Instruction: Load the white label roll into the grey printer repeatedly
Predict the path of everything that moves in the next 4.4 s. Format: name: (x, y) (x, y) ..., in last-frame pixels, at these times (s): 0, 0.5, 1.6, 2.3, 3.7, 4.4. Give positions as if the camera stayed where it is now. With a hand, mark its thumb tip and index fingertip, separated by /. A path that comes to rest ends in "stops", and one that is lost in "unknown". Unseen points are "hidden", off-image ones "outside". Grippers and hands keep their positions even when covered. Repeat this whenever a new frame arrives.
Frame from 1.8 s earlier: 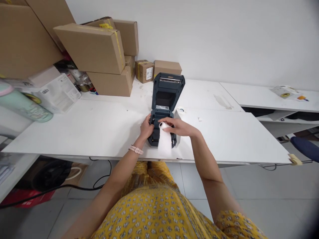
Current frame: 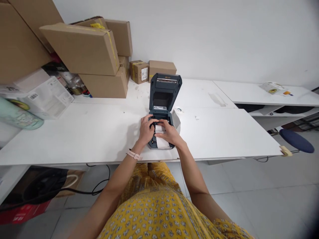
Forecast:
grey label printer with hinged lid: (161, 121) (161, 121) (161, 121) (161, 121) (162, 127) (163, 126)
left hand: (152, 126)/(158, 122) (152, 127)/(162, 124) (154, 126)/(162, 131) (155, 126)/(162, 131) (153, 134)/(143, 126) (162, 151)/(160, 157)
right hand: (155, 135)/(157, 120) (156, 134)/(162, 113) (169, 136)/(165, 133) (164, 144)/(162, 140) (171, 136)/(166, 131) (173, 137)/(166, 131)

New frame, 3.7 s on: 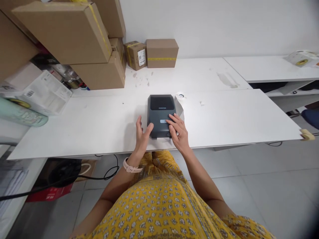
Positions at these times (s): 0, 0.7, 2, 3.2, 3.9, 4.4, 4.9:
grey label printer with hinged lid: (161, 117) (162, 115) (163, 112) stops
small white label roll: hidden hidden hidden (167, 115) (190, 112) stops
large white label roll: (180, 99) (180, 99) (180, 99) (180, 99) (180, 99) (181, 100) (177, 92)
left hand: (151, 124)/(141, 117) (161, 142)/(160, 148) (138, 116)/(145, 108) (150, 116)/(147, 102) stops
right hand: (171, 126)/(165, 121) (172, 126)/(165, 120) (178, 121)/(178, 105) (170, 119)/(161, 112) (191, 115)/(188, 109) (183, 105)/(181, 94) (174, 101)/(170, 92)

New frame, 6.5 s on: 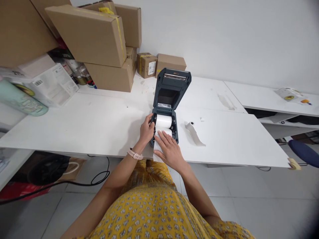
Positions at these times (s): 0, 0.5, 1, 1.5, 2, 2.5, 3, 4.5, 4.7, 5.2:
grey label printer with hinged lid: (166, 119) (166, 119) (165, 125) (165, 126) (165, 125) (166, 126) (166, 126) (166, 125) (166, 122) (164, 121)
left hand: (154, 123)/(153, 115) (162, 142)/(148, 127) (159, 146)/(145, 129) (158, 134)/(149, 123) (157, 138)/(150, 127) (166, 151)/(165, 153) (155, 149)/(153, 162) (150, 130)/(146, 117) (145, 113)/(144, 105) (154, 126)/(153, 114)
right hand: (153, 152)/(154, 137) (196, 76)/(194, 67) (176, 137)/(170, 128) (174, 139)/(181, 127) (174, 137)/(181, 126) (174, 138)/(180, 126) (168, 137)/(164, 133) (186, 136)/(184, 121) (190, 112)/(194, 92) (167, 101)/(168, 88)

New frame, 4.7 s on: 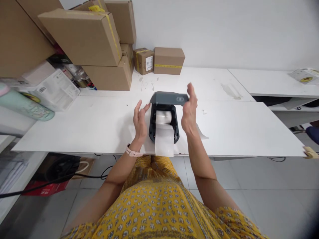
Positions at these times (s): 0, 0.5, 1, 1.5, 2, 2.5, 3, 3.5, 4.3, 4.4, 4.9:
small white label roll: (192, 118) (192, 118) (192, 118) (192, 118) (192, 118) (192, 118) (196, 115) (161, 120) (161, 124) stops
large white label roll: (163, 118) (163, 118) (163, 117) (163, 117) (191, 116) (184, 119) stops
left hand: (142, 110)/(141, 102) (154, 122)/(152, 110) (153, 121)/(154, 118) (153, 122)/(152, 125) (153, 121)/(151, 124) (152, 121)/(151, 125) (152, 121)/(151, 125) (152, 121)/(152, 124) (153, 120)/(151, 123) (153, 121)/(151, 123) (154, 120)/(154, 114)
right hand: (186, 104)/(189, 83) (163, 95)/(163, 82) (159, 123)/(155, 107) (160, 125)/(155, 105) (193, 122)/(185, 102) (198, 114)/(195, 102) (196, 116)/(192, 113) (160, 121)/(156, 115) (160, 129)/(158, 124) (160, 129)/(158, 124) (159, 135)/(158, 129)

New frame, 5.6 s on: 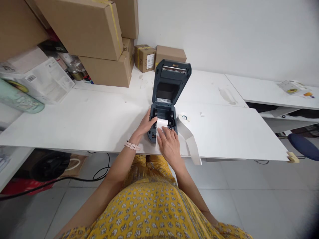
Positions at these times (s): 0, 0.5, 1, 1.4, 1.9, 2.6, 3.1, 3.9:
left hand: (156, 117)/(153, 107) (157, 118)/(153, 107) (158, 122)/(150, 106) (160, 143)/(148, 125) (155, 143)/(145, 127) (158, 131)/(151, 121) (167, 144)/(164, 148) (150, 142)/(153, 152)
right hand: (158, 136)/(157, 129) (160, 138)/(157, 131) (161, 141)/(158, 134) (196, 63)/(196, 52) (177, 130)/(171, 122) (173, 134)/(179, 123) (172, 134)/(178, 123) (165, 132)/(163, 128)

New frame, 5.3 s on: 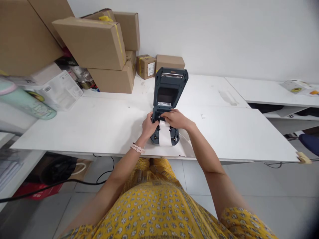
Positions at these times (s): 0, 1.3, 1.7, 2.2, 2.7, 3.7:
small white label roll: (164, 124) (202, 129) stops
large white label roll: (184, 121) (184, 121) (184, 121) (184, 121) (192, 118) (164, 119)
right hand: (166, 118)/(160, 118) (202, 131)/(200, 124) (201, 124)/(200, 115) (183, 130)/(190, 118) (180, 119)/(178, 109) (163, 135)/(160, 127)

